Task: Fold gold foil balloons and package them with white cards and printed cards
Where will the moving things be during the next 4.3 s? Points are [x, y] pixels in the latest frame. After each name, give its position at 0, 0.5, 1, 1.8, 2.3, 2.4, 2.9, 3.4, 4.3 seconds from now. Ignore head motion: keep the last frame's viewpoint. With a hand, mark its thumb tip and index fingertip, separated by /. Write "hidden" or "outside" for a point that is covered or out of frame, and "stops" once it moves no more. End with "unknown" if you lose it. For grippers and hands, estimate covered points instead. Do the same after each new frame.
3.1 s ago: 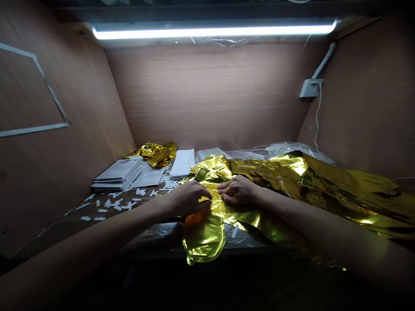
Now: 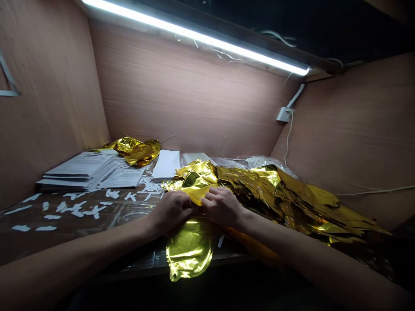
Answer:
gold foil balloon: [197, 196] [199, 201] [200, 202] [203, 204] [214, 199] [215, 198] [204, 208] [207, 215] [217, 198]
left hand: [191, 208]/[190, 211] [195, 209]/[192, 210] [184, 209]/[195, 206] [201, 206]/[204, 207] [218, 195]/[206, 196] [220, 194]/[209, 195] [203, 214]/[212, 210] [204, 227]/[218, 225] unknown
right hand: [205, 204]/[208, 207] [206, 202]/[206, 206] [212, 209]/[206, 203] [215, 209]/[213, 205] [216, 207]/[221, 205] [217, 207]/[220, 205] [215, 211]/[221, 206] [215, 210]/[215, 201] [216, 212]/[212, 183]

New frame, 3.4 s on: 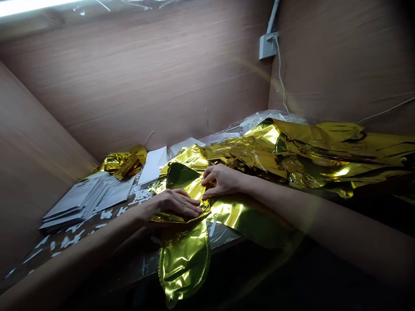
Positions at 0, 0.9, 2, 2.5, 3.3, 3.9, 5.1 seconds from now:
gold foil balloon: [191, 210] [202, 186] [202, 196] [200, 195] [187, 204] [196, 192] [192, 194]
right hand: [203, 199]/[203, 189] [204, 201]/[193, 171] [202, 187]/[198, 172] [202, 190]/[205, 186] [197, 220]/[186, 193] [197, 194]/[196, 183] [199, 200]/[193, 198]

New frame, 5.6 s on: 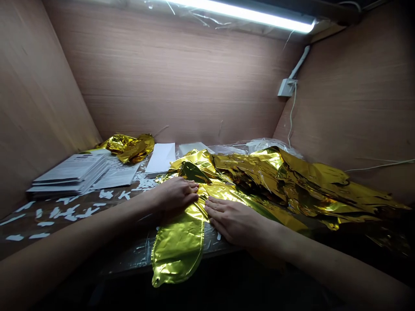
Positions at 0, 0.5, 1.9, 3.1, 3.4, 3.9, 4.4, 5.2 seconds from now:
gold foil balloon: [202, 198] [205, 197] [198, 196] [215, 181] [211, 180] [206, 183] [207, 182] [205, 200]
white card with printed back: [162, 157] [162, 157] [162, 157] [162, 157] [162, 157] [154, 157] [158, 137] [196, 181]
right hand: [210, 221]/[201, 211] [209, 192]/[203, 187] unknown

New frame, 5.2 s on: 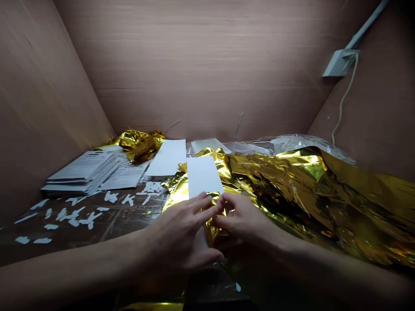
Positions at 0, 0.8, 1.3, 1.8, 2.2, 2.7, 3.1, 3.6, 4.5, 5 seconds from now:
white card with printed back: [205, 194] [202, 191] [202, 190] [202, 190] [212, 217] [212, 225] [210, 226] [213, 186] [220, 234] [234, 231]
left hand: [220, 254]/[226, 210] [213, 230]/[211, 213] [212, 236]/[210, 213] [211, 237]/[207, 215] [209, 240]/[211, 227] [191, 241]/[183, 238] [201, 207]/[188, 201] [190, 173]/[190, 176] [195, 219]/[203, 211] [192, 224]/[197, 223]
right hand: [217, 219]/[218, 212] [209, 211]/[203, 200] [212, 194]/[207, 175] [215, 187]/[213, 184] [221, 195]/[215, 204] [215, 220]/[201, 188] [215, 215]/[207, 194] [227, 191]/[229, 204] [244, 228]/[257, 250] [260, 232]/[269, 252]

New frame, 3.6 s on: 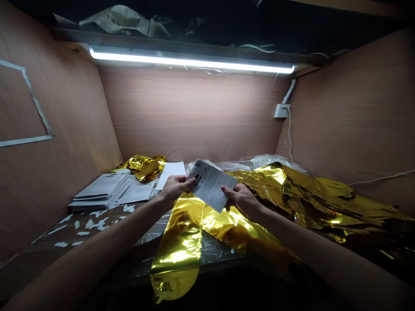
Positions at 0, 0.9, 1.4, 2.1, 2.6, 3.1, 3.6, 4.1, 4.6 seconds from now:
white card with printed back: [213, 185] [220, 210] [228, 206] [254, 221] [243, 212] [228, 188] [208, 190] stops
clear plastic bag: hidden hidden hidden [205, 164] [205, 164] [197, 160] [185, 154] [172, 158] [176, 157]
left hand: [198, 179]/[196, 184] [203, 206]/[208, 201] [203, 207]/[204, 210] [197, 171]/[193, 172] [199, 168]/[190, 168] unknown
right hand: [221, 185]/[223, 196] [232, 205]/[242, 221] [241, 203]/[249, 220] [263, 213]/[258, 217] [251, 208]/[257, 221] [237, 188]/[240, 196] [216, 186]/[222, 194] [210, 186]/[216, 191] [212, 184]/[217, 190]

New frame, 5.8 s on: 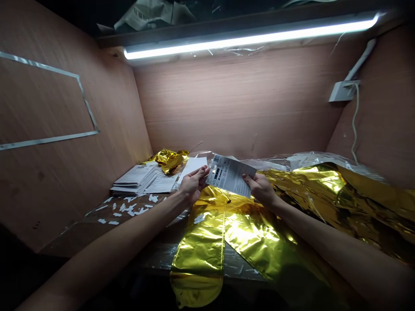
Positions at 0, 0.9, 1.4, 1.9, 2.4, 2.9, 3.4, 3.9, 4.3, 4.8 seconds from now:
white card with printed back: [230, 175] [222, 172] [220, 173] [216, 174] [217, 171] [217, 178] [216, 179] [216, 183] [217, 182] [218, 174]
clear plastic bag: [205, 167] [200, 161] [205, 162] [210, 168] [214, 169] [215, 177] [215, 179] [216, 183] [217, 182] [218, 174]
left hand: [205, 168]/[206, 167] [209, 170]/[206, 165] [216, 175]/[211, 173] [217, 174]/[215, 175] [214, 169]/[216, 171] [199, 169]/[197, 166] [199, 173]/[196, 168] [202, 173]/[197, 170] [201, 170]/[198, 168] [211, 171]/[211, 168]
right hand: [241, 175]/[246, 185] [235, 180]/[238, 188] [236, 181]/[237, 187] [231, 183]/[233, 190] [231, 182]/[235, 190] [232, 185]/[236, 193] [232, 187]/[236, 195] [232, 189]/[235, 196] [232, 188]/[236, 195] [233, 182]/[235, 189]

